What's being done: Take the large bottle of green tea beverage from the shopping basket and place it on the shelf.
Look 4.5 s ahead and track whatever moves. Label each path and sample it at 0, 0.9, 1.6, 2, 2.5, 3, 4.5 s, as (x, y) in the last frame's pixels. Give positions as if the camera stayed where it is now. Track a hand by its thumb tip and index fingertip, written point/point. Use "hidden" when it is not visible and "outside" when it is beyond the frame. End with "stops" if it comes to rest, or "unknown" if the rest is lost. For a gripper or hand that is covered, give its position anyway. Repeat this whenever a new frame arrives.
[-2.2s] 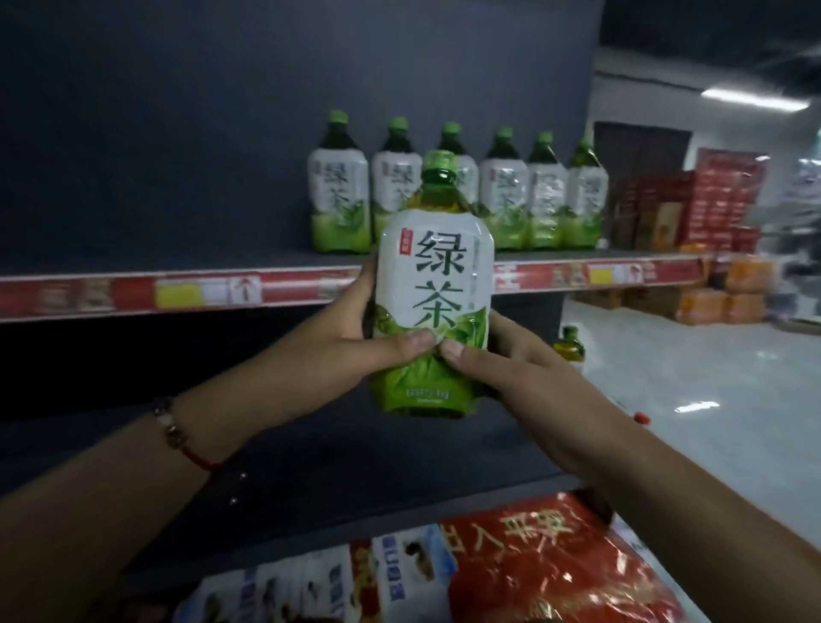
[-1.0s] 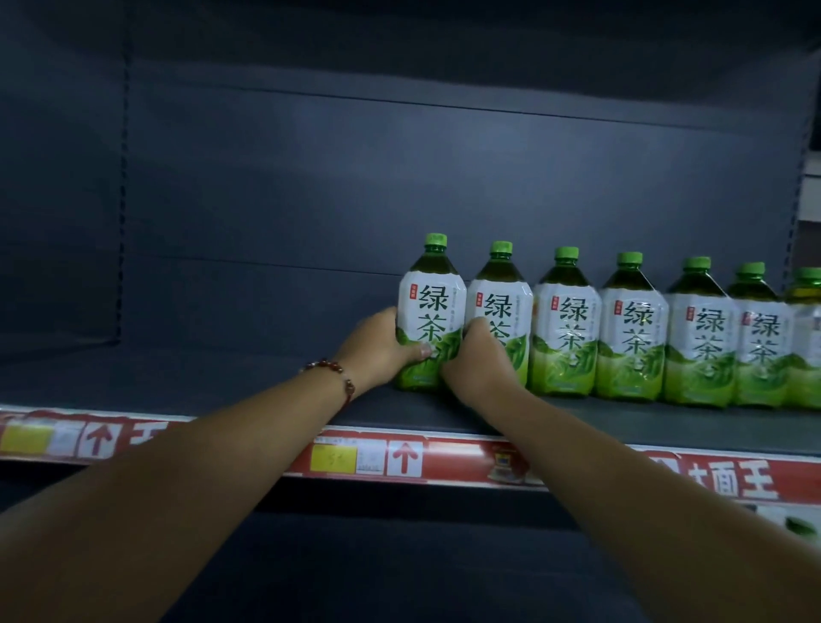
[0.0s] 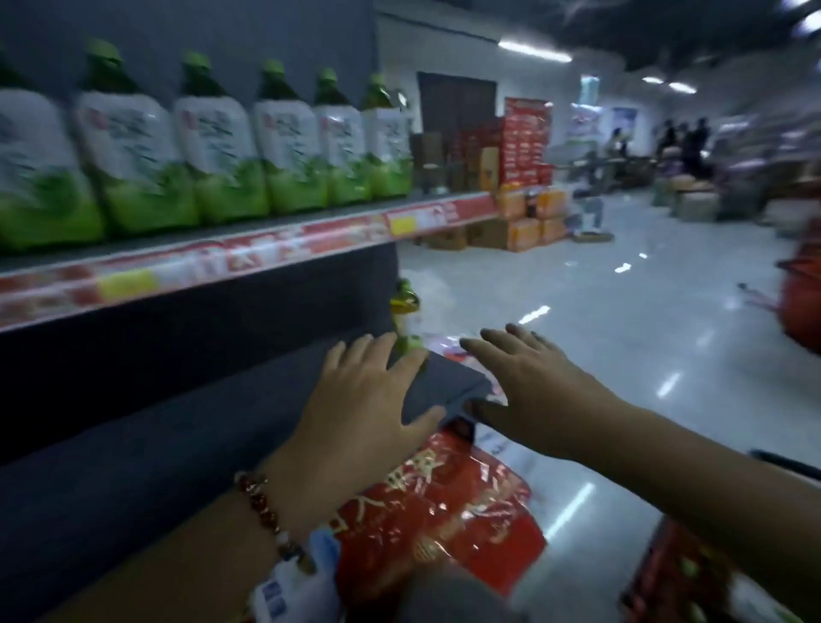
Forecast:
large green tea bottle: hidden outside outside outside (811, 571) (537, 349) outside
left hand: (449, 402)/(422, 346) outside/(770, 608) outside/(730, 597) outside/(755, 613) (765, 569)/(754, 545) (552, 342)/(458, 294) outside
right hand: (458, 395)/(456, 323) outside outside outside (790, 542)/(805, 480) (535, 394)/(519, 341) outside

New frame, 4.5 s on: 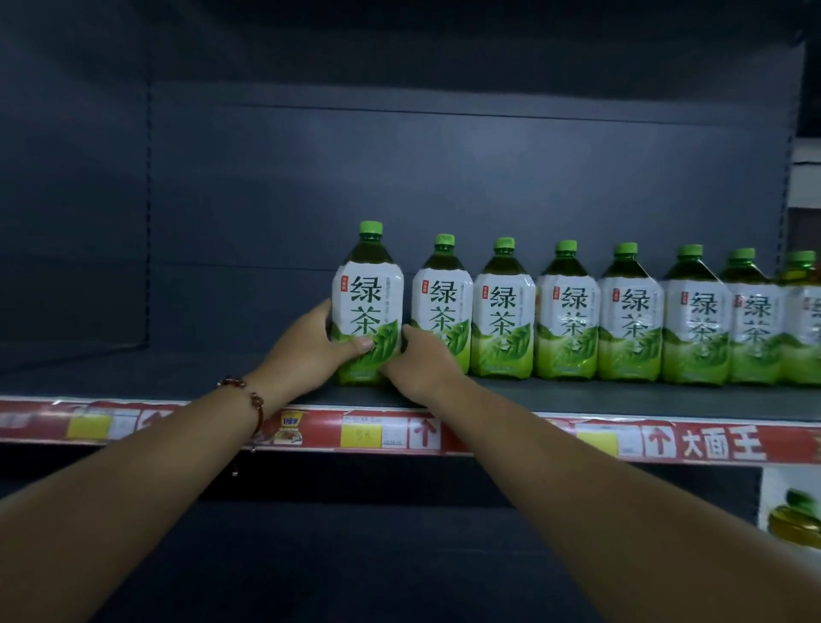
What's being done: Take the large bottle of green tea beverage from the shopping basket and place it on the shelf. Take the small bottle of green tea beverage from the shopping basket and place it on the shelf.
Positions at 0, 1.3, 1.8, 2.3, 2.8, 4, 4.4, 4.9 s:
small green tea bottle: hidden hidden hidden hidden hidden hidden outside (773, 598)
left hand: (373, 339)/(364, 305) outside unknown
right hand: (383, 360)/(385, 351) outside unknown

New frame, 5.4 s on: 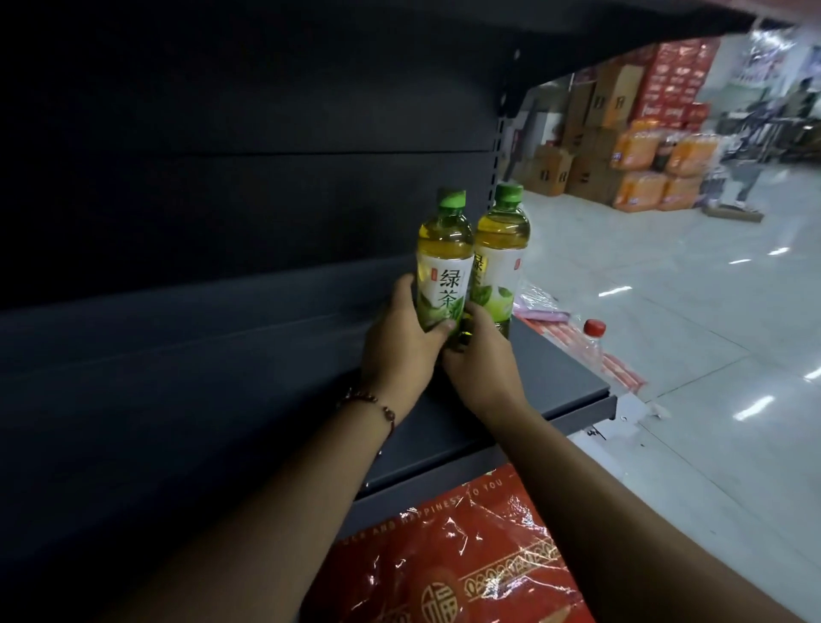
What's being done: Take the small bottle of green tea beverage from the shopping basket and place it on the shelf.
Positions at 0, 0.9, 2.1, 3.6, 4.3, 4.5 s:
small green tea bottle: hidden hidden outside outside (351, 342) (359, 311)
left hand: (453, 322)/(422, 277) outside/(780, 571) outside outside (381, 379)/(361, 345) (389, 350)/(349, 316)
right hand: (437, 342)/(447, 300) outside/(760, 597) outside outside (358, 415)/(373, 359) (370, 375)/(382, 329)

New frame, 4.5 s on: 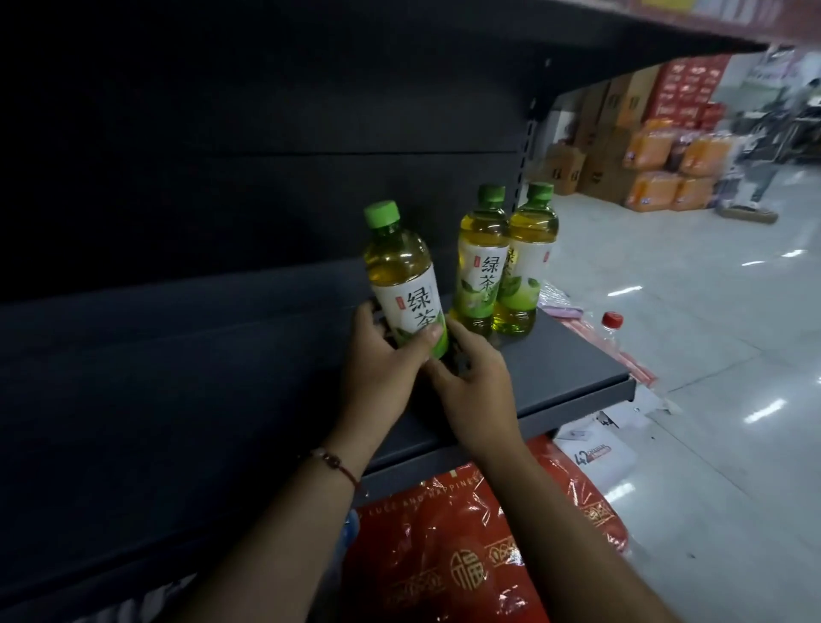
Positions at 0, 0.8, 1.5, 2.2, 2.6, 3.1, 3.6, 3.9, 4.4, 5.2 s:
small green tea bottle: (408, 295) (421, 270) (426, 276) stops
small green tea bottle: hidden hidden hidden outside outside outside outside outside (355, 363) (367, 287)
left hand: (437, 329)/(399, 300) (436, 319)/(418, 274) outside outside outside outside outside (683, 515)/(612, 442) (398, 359)/(351, 317) (378, 323)/(357, 273)
right hand: (421, 350)/(430, 311) (432, 351)/(440, 296) outside outside outside outside outside (675, 604)/(675, 498) (386, 435)/(412, 371) (357, 372)/(372, 319)

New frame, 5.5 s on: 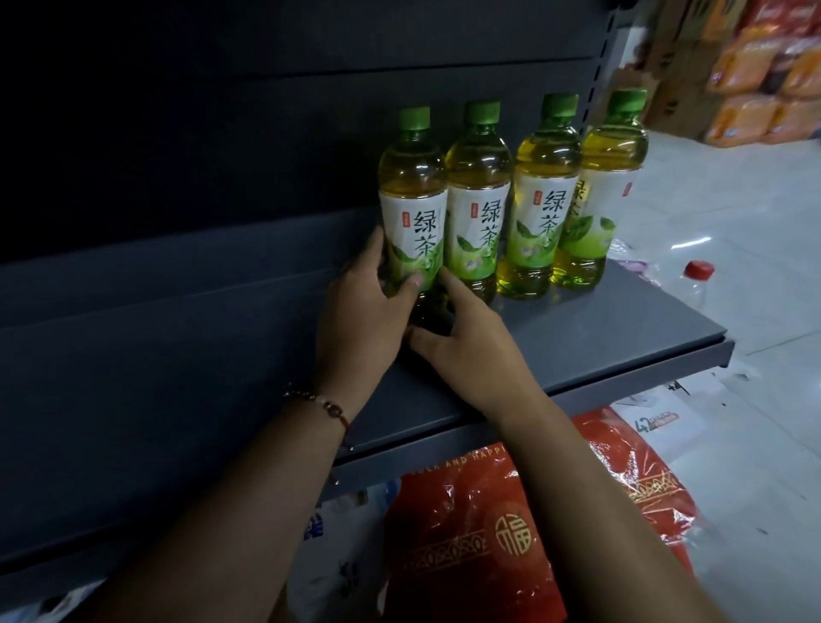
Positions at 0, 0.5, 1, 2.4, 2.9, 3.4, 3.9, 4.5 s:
small green tea bottle: hidden hidden hidden outside hidden outside (490, 367) (352, 268)
left hand: (419, 274)/(395, 215) (664, 471)/(630, 372) outside outside unknown
right hand: (405, 327)/(415, 268) (679, 525)/(697, 412) outside outside unknown

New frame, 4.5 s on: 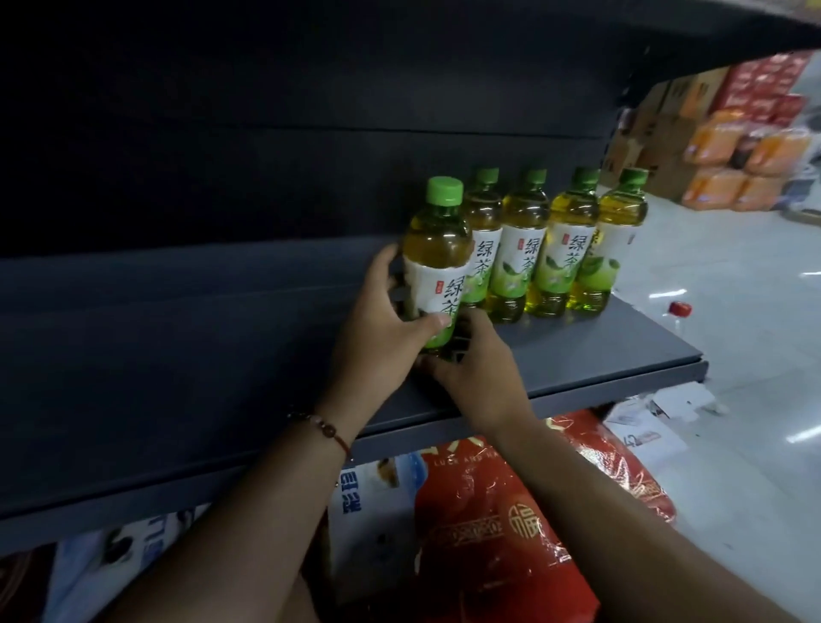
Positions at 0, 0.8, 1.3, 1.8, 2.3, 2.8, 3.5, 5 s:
small green tea bottle: (436, 276) (419, 252) (415, 258) stops
small green tea bottle: outside outside outside outside outside outside outside (756, 524)
left hand: (448, 316)/(404, 240) (426, 282)/(396, 232) (503, 346)/(485, 293) outside outside outside outside (765, 529)/(673, 440)
right hand: (415, 358)/(440, 314) (419, 318)/(433, 295) (511, 370)/(512, 311) outside outside outside outside (772, 606)/(785, 551)

